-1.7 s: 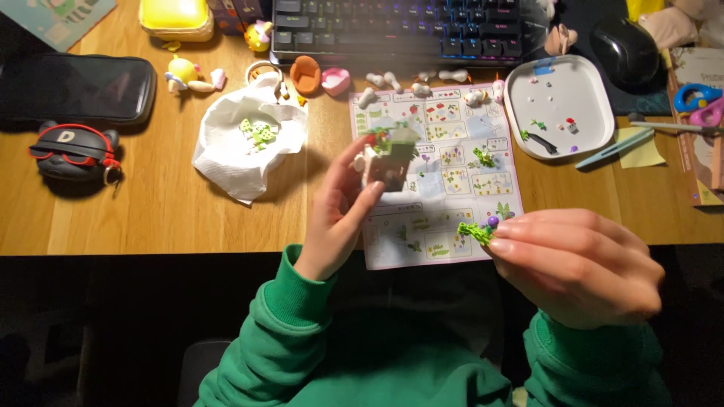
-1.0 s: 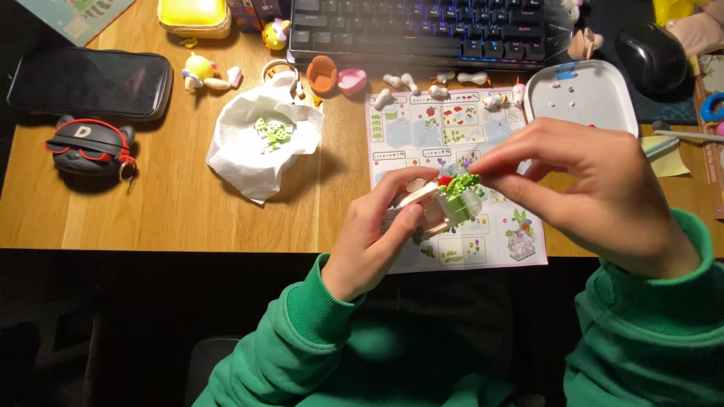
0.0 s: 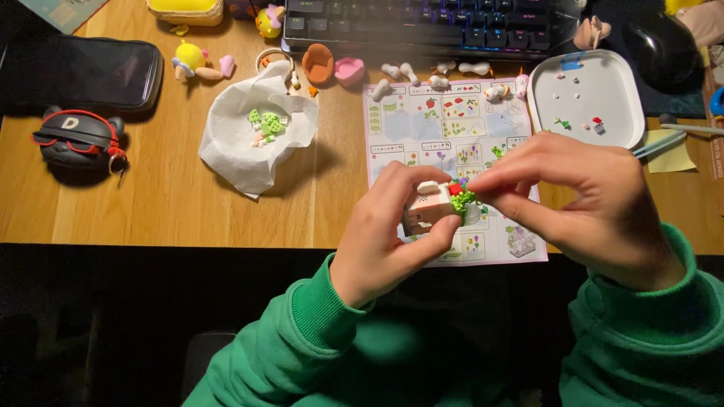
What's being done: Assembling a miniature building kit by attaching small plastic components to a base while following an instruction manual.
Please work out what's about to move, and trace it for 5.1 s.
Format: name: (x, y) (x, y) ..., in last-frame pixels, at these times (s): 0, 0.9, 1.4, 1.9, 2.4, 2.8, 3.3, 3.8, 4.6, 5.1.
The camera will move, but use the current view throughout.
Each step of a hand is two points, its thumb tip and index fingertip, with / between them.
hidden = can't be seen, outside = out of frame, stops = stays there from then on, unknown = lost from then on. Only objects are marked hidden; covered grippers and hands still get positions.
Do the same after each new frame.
miniature brick house model: (439, 208) (429, 211) (417, 205) (390, 182) (353, 160) (359, 162) (400, 177) (427, 191) (425, 185) (421, 186)
green leaf sprig with purple bud: (464, 199) (454, 205) (443, 198) (401, 164) (342, 136) (352, 136) (405, 149) (432, 156) (447, 172) (448, 173)
green leaf sprig with white flowers: (505, 159) (505, 159) (505, 159) (505, 159) (505, 159) (496, 166) (502, 179) (494, 183) (476, 180) (471, 178)
left hand: (452, 220)/(446, 185) (452, 220)/(442, 194) (441, 211)/(432, 186) (396, 183)/(391, 161) (344, 155)/(341, 138) (353, 157)/(347, 138) (398, 171)/(398, 153) (424, 183)/(427, 165) (439, 193)/(434, 164) (450, 201)/(432, 163)
right hand: (485, 198)/(476, 184) (477, 217)/(469, 198) (464, 200)/(449, 186) (491, 166)/(484, 130) (514, 168)/(513, 149) (499, 178)/(503, 165) (509, 185)/(513, 174) (514, 191)/(518, 172) (489, 187)/(511, 167) (485, 184)/(509, 170)

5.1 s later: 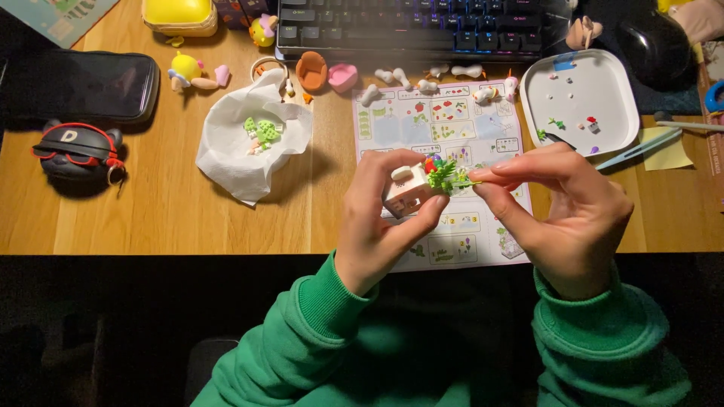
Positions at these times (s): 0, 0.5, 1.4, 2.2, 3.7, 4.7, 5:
miniature brick house model: (414, 188) (414, 188) (383, 156) (379, 146) (406, 167) (393, 169) (387, 175)
green leaf sprig with purple bud: (440, 174) (440, 175) (394, 138) (383, 121) (423, 151) (410, 154) (403, 159)
green leaf sprig with white flowers: (462, 179) (462, 178) (455, 165) stops
left hand: (443, 201)/(424, 164) (439, 197)/(425, 167) (392, 163)/(382, 136) (382, 150)/(370, 129) (408, 189)/(397, 151) (400, 193)/(383, 156) (395, 196)/(381, 162)
right hand: (478, 184)/(500, 170) (480, 180)/(498, 170) (481, 169)/(476, 148) (447, 174)/(445, 169) (432, 181)/(439, 169) (411, 163)/(421, 156) (406, 172)/(416, 162)

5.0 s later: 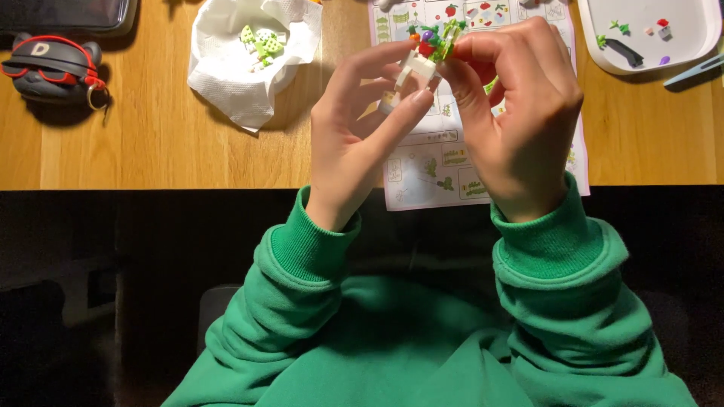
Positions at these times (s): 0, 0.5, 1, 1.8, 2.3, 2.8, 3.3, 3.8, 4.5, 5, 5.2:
miniature brick house model: (419, 68) (361, 61) (323, 58) (325, 62) (325, 63) (324, 64) (326, 65) (326, 66) (330, 66) (345, 64) (379, 99)
green leaf sprig with purple bud: (441, 43) (374, 32) (337, 27) (289, 20) (285, 21) (285, 22) (285, 22) (284, 22) (295, 25) (318, 25) (358, 62)
green leaf sprig with white flowers: (497, 73) (497, 73) (497, 73) (497, 73) (497, 73) (497, 73) (497, 73) (497, 73) (497, 73) (510, 73) (515, 91)
left hand: (429, 97)/(412, 50) (366, 88)/(347, 43) (292, 60)/(293, 29) (293, 64)/(290, 36) (295, 66)/(292, 38) (296, 67)/(292, 38) (296, 67)/(293, 38) (296, 68)/(292, 40) (302, 78)/(295, 46) (315, 80)/(314, 45) (349, 107)/(357, 75)
right hand: (445, 58)/(456, 52) (447, 122)/(441, 117) (454, 182)/(453, 177) (452, 180)/(453, 176) (451, 180)/(452, 176) (451, 180)/(452, 175) (452, 181)/(453, 174) (454, 180)/(455, 177) (514, 83)/(514, 53) (511, 85)/(504, 68) (510, 105)/(505, 82)

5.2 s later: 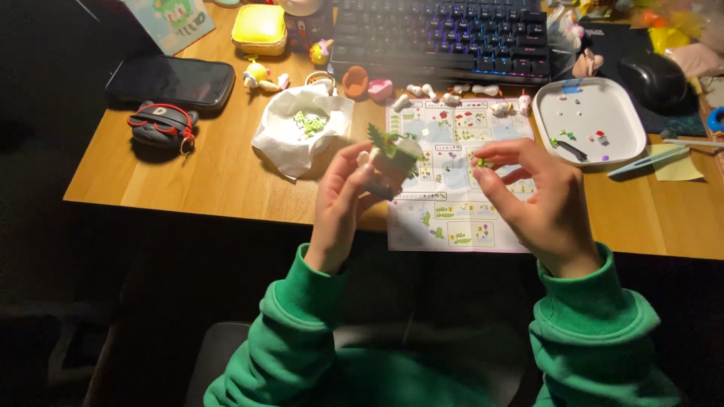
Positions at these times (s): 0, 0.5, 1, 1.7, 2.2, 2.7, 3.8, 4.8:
miniature brick house model: (391, 165) (427, 196) (438, 205) (440, 211) (437, 212) (441, 215) (429, 184) (435, 186)
green leaf sprig with purple bud: (379, 140) (421, 173) (442, 183) (437, 184) (426, 184) (426, 192) (457, 179) (475, 190)
green leaf sprig with white flowers: (483, 163) (494, 188) (498, 186) (505, 182) (493, 193) (498, 207) hidden (512, 216)
left hand: (370, 167)/(377, 149) (406, 197)/(412, 174) (422, 202)/(431, 181) (419, 202)/(429, 183) (414, 202)/(427, 182) (417, 206)/(434, 185) (432, 195)/(425, 169) (431, 202)/(423, 173)
right hand: (480, 172)/(477, 158) (496, 193)/(493, 185) (482, 201)/(481, 192) (507, 185)/(505, 175) (497, 197)/(494, 184) (494, 213)/(498, 200) (495, 198)/(473, 188) (469, 202)/(480, 190)

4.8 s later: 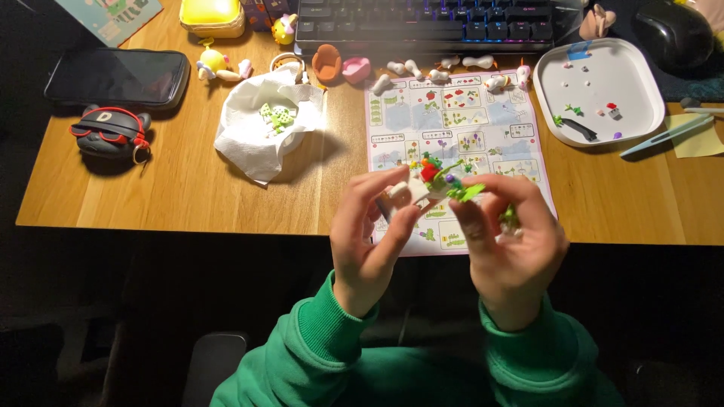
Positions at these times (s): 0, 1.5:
miniature brick house model: (416, 190) (307, 135)
green leaf sprig with purple bud: (464, 191) (484, 150)
green leaf sprig with white flowers: (509, 222) (529, 167)
left hand: (411, 210)/(402, 174) (283, 141)/(298, 124)
right hand: (457, 208)/(470, 190) (490, 161)/(500, 163)

